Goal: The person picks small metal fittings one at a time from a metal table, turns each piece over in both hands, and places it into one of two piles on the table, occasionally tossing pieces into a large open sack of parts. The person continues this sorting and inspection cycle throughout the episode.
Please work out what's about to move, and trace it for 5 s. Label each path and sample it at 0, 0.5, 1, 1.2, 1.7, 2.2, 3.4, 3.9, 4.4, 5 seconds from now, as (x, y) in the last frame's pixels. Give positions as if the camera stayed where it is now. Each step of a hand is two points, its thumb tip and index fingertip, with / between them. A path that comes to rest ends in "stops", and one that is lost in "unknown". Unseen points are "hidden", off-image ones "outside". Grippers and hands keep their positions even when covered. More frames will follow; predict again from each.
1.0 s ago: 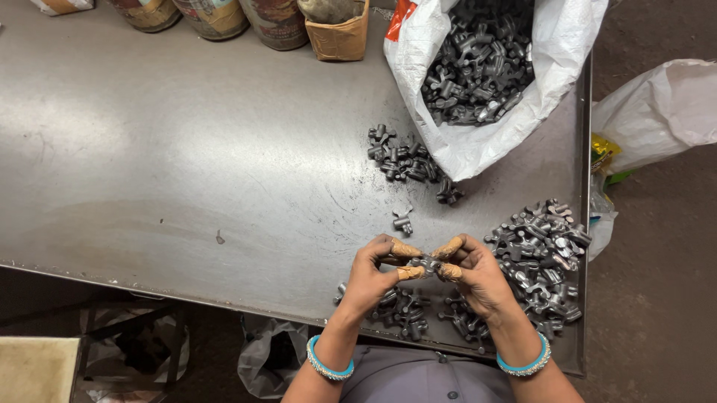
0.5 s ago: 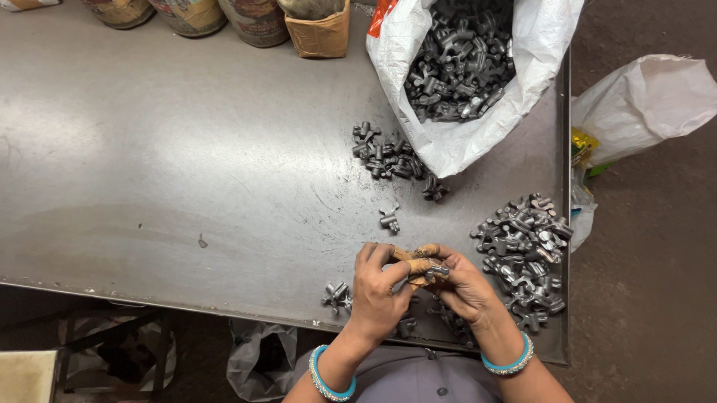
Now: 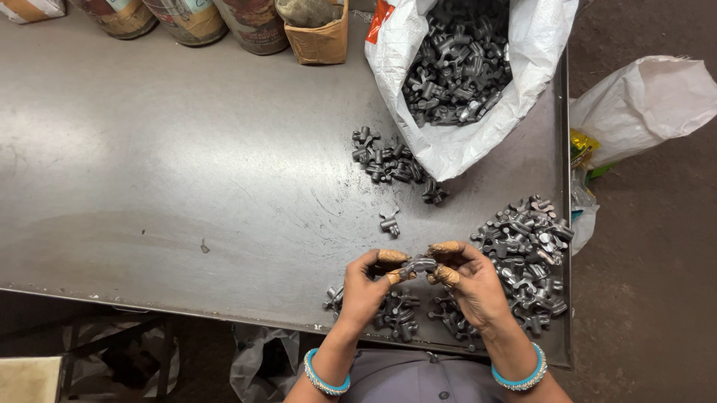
small metal fitting: (389, 225) (389, 225) (389, 225) (389, 225) (397, 248) (421, 265) (419, 263) hidden hidden hidden
bunch of dark metal fittings: (390, 160) (390, 160) (390, 160) (390, 160) (390, 160) (390, 160) (390, 160) (390, 160) (404, 164) (390, 217)
left hand: (400, 272)/(404, 258) (408, 267)/(409, 268) (385, 266)/(386, 261) (370, 260)/(369, 257) (382, 259)/(371, 231) (405, 275)/(403, 259) (405, 272)/(407, 261) (409, 250)/(387, 212) (402, 196)/(408, 125) (385, 253)/(383, 209)
right hand: (434, 261)/(432, 238) (431, 246)/(418, 241) (410, 239)/(415, 232) (399, 207)/(408, 183) (392, 250)/(391, 227) (428, 262)/(425, 245) (442, 244)/(421, 249) (451, 191)/(462, 174) (390, 177)/(417, 141) (423, 258)/(437, 227)

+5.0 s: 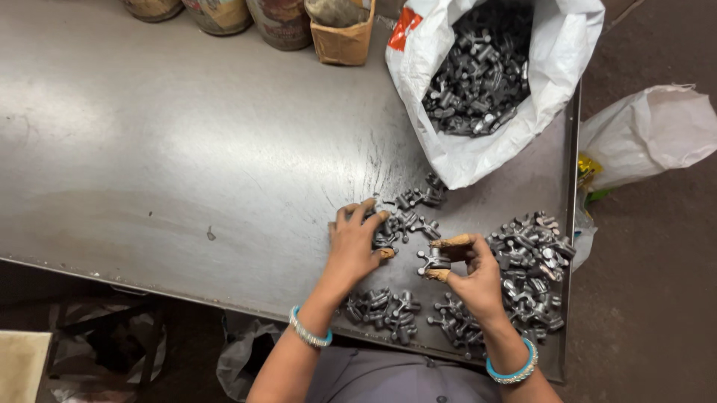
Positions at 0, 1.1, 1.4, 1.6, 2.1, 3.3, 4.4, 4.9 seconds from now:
small metal fitting: (435, 261) (462, 293) (453, 298) (451, 298) hidden hidden hidden hidden
small metal fitting: (426, 227) (426, 227) (426, 227) (426, 227) (433, 234) (425, 284) hidden hidden
small metal fitting: hidden hidden hidden hidden hidden hidden (432, 270) (448, 299)
left hand: (386, 256)/(389, 213) (351, 283)/(338, 257) (350, 281)/(337, 256) (350, 283)/(339, 255) (353, 282)/(342, 253) (367, 274)/(343, 228) (396, 265)/(384, 229) (421, 301)/(430, 284)
right hand: (425, 264)/(441, 235) (471, 286)/(447, 278) (466, 295)/(443, 289) (436, 298)/(437, 288) (415, 233)/(430, 207) (419, 290)/(408, 271) (430, 273)/(434, 243) (444, 291)/(438, 255)

